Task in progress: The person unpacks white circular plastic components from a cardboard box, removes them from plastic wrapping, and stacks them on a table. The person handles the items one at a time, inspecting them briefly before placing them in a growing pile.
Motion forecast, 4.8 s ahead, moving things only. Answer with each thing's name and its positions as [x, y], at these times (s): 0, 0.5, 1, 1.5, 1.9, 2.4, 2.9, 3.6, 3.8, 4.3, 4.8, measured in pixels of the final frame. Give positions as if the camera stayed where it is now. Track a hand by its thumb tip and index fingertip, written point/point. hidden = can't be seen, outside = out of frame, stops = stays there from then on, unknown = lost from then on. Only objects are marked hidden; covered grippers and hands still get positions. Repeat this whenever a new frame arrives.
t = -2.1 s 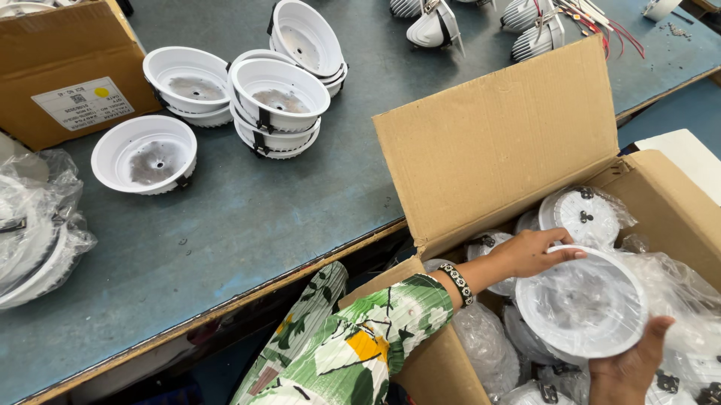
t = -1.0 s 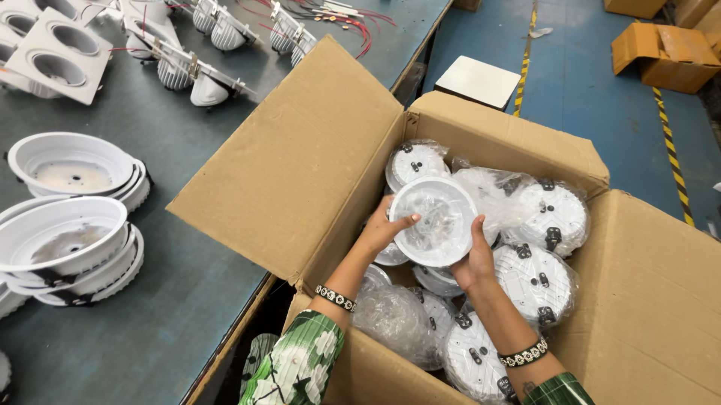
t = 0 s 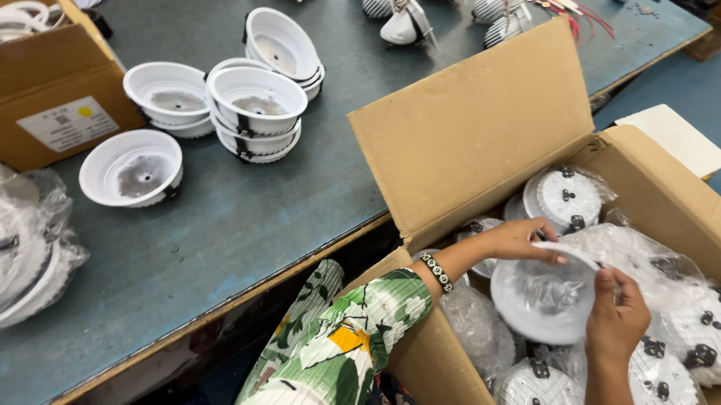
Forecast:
white round plastic housing: [546, 292] [517, 295] [514, 298] [506, 295] [504, 295] [487, 295] [505, 291] [497, 287] [482, 281] [505, 277] [498, 291]
clear plastic bag: [546, 291] [515, 293] [516, 296] [506, 293] [503, 294] [502, 292] [535, 288] [531, 278] [517, 268] [524, 266] [515, 273]
left hand: [561, 269]/[553, 244] [550, 286]/[539, 262] [558, 279]/[537, 266] [551, 276]/[532, 265] [550, 254]/[529, 258] [524, 246]/[514, 255] [537, 262]/[525, 247] [524, 263]/[525, 252] [513, 226]/[510, 220] [501, 236]/[511, 237] [488, 256]/[505, 218]
right hand: [596, 271]/[594, 272] [567, 275]/[560, 269] [566, 273]/[552, 270] [563, 274]/[555, 272] [554, 275]/[545, 275] [548, 283]/[526, 278] [544, 277]/[538, 270] [544, 285]/[521, 274] [498, 297]/[521, 265] [534, 280]/[550, 269] [525, 283]/[536, 274]

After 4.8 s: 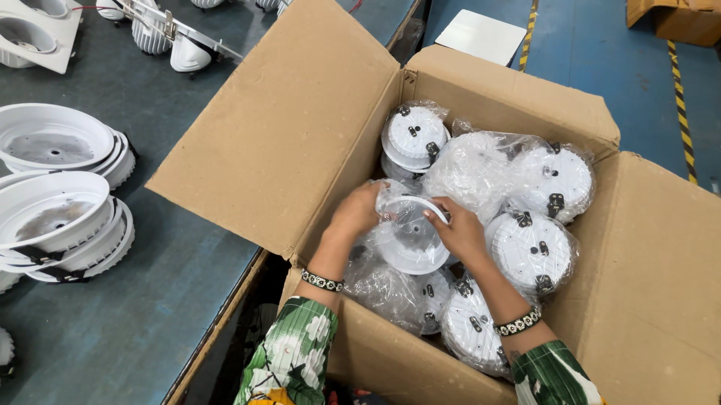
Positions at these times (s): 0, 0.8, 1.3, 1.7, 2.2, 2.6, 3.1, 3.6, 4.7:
white round plastic housing: [411, 234] [399, 188] [404, 178] [415, 177] [431, 175] [430, 179] [432, 183] [429, 186] [442, 176]
clear plastic bag: [397, 219] [505, 227] [435, 258] stops
left hand: [387, 211]/[382, 171] [370, 172]/[348, 153] [366, 162]/[365, 148] [359, 163]/[374, 149] [359, 162]/[384, 151] [369, 164]/[388, 153] [369, 167]/[390, 155] [381, 173]/[392, 157] [400, 186]/[394, 157]
right hand: [426, 214]/[432, 202] [555, 179]/[559, 179] [438, 224]/[438, 189] [451, 214]/[443, 192] [475, 206]/[465, 178] [472, 207]/[470, 173] [471, 200]/[466, 178] [478, 191]/[468, 182] [455, 216]/[475, 177]

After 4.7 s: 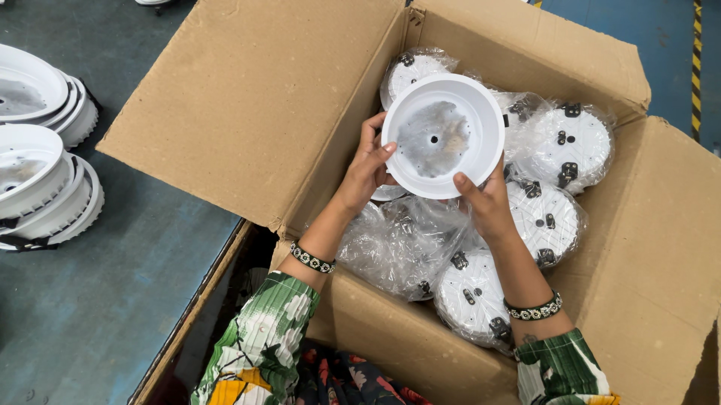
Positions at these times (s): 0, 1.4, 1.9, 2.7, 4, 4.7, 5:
white round plastic housing: [442, 136] [436, 163] [432, 171] [409, 199] [430, 158] stops
left hand: [395, 147]/[390, 114] [394, 147]/[382, 155] [378, 138]/[381, 148] [412, 161]/[391, 164] [370, 132]/[393, 117] stops
right hand: [454, 180]/[477, 138] [471, 169]/[477, 142] [467, 175]/[470, 148] [432, 189]/[437, 152] [494, 157]/[480, 136] [486, 159]/[473, 135] [488, 159]/[474, 137]

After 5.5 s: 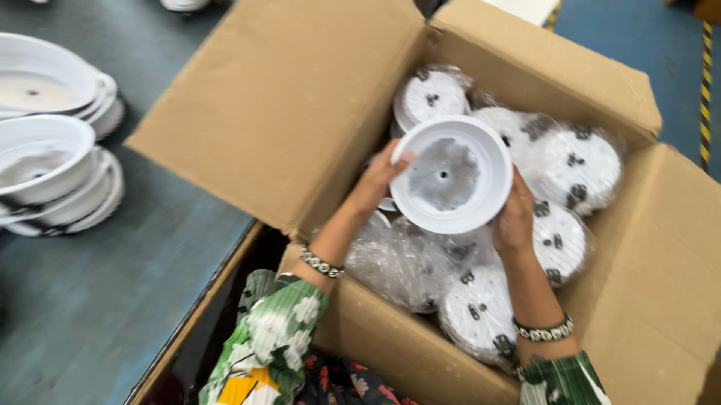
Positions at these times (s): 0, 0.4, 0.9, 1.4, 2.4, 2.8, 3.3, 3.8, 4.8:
white round plastic housing: [449, 174] [325, 105] [175, 218] [169, 111] [143, 110] stops
white round plastic housing: [394, 175] [394, 175] [394, 175] [394, 175] [395, 180] [392, 176] [397, 152] [424, 210] [463, 190]
clear plastic bag: hidden [393, 179] [393, 179] [393, 179] [395, 180] [393, 176] [394, 144] [425, 207] [461, 201]
bulky bundle of plastic wrap: [509, 135] [509, 135] [509, 135] [509, 135] [509, 135] [509, 135] [534, 176] [494, 122] [494, 122]
left hand: [406, 152]/[419, 147] [266, 135]/[289, 111] [152, 240]/[141, 236] [175, 119]/[136, 137] [383, 210]/[391, 159] [394, 191]/[404, 169] [376, 135]/[359, 120] [412, 166]/[408, 151] [442, 221]/[438, 210]
right hand: [507, 174]/[495, 155] [454, 182]/[435, 177] [428, 209]/[415, 200] [426, 214]/[415, 203] [409, 283]/[396, 237] [415, 265]/[412, 222] [440, 208]/[454, 191] [472, 191]/[456, 167] [494, 170]/[495, 171]

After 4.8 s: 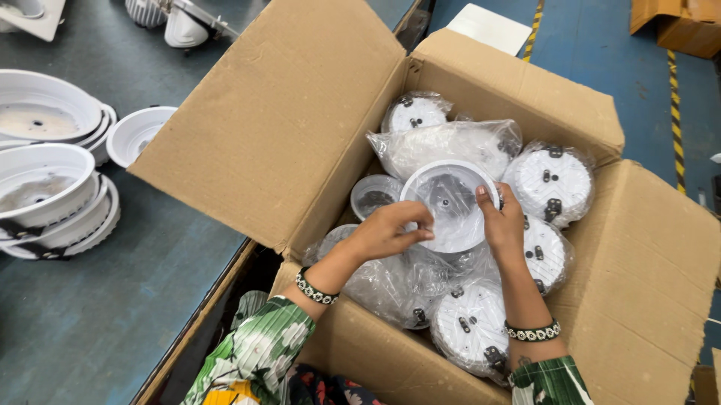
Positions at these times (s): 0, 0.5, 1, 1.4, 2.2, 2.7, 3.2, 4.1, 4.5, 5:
white round plastic housing: [448, 207] [465, 194] [453, 193] [437, 201] [427, 208] [408, 175] [423, 191] [417, 185] [434, 187] [426, 202]
clear plastic bag: [446, 218] [458, 209] [448, 200] [435, 206] [447, 226] [499, 231] [420, 279] stops
left hand: [429, 238]/[425, 227] [403, 211]/[405, 202] [383, 193]/[391, 164] [390, 177]/[381, 184] [396, 197]/[397, 187] [376, 168]/[370, 159] [386, 173]/[380, 159] [377, 170]/[373, 158] [371, 168]/[386, 164] [374, 166]/[393, 168]
right hand: [478, 188]/[479, 189] [503, 186]/[501, 181] [487, 189]/[482, 183] [472, 193]/[470, 186] [481, 184]/[475, 195] [558, 194]/[575, 196] [462, 224]/[454, 196] [456, 217]/[452, 190] stops

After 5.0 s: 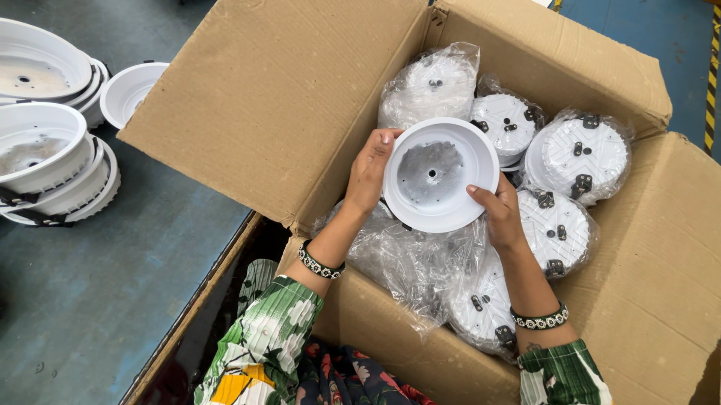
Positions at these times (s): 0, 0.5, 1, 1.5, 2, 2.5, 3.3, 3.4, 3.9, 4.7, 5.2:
white round plastic housing: [439, 174] [443, 176] [443, 176] [426, 198] [443, 189] [468, 166] [462, 167] [459, 166] [449, 164] outside [141, 79]
left hand: [385, 135]/[405, 137] [387, 137]/[410, 138] [389, 138]/[411, 138] [417, 157]/[416, 148] [409, 145]/[425, 143] [402, 146]/[422, 139] [404, 150]/[418, 141] [399, 149]/[414, 143] [405, 152]/[409, 140] outside [107, 73]/[55, 46]
right hand: [473, 189]/[469, 165] [475, 188]/[472, 163] [476, 188]/[473, 163] [460, 194]/[458, 163] [480, 185]/[477, 161] [504, 171]/[505, 150] [506, 171]/[501, 151] [511, 170]/[498, 151] [522, 170]/[489, 169] [450, 177]/[434, 170] [447, 181]/[430, 176]

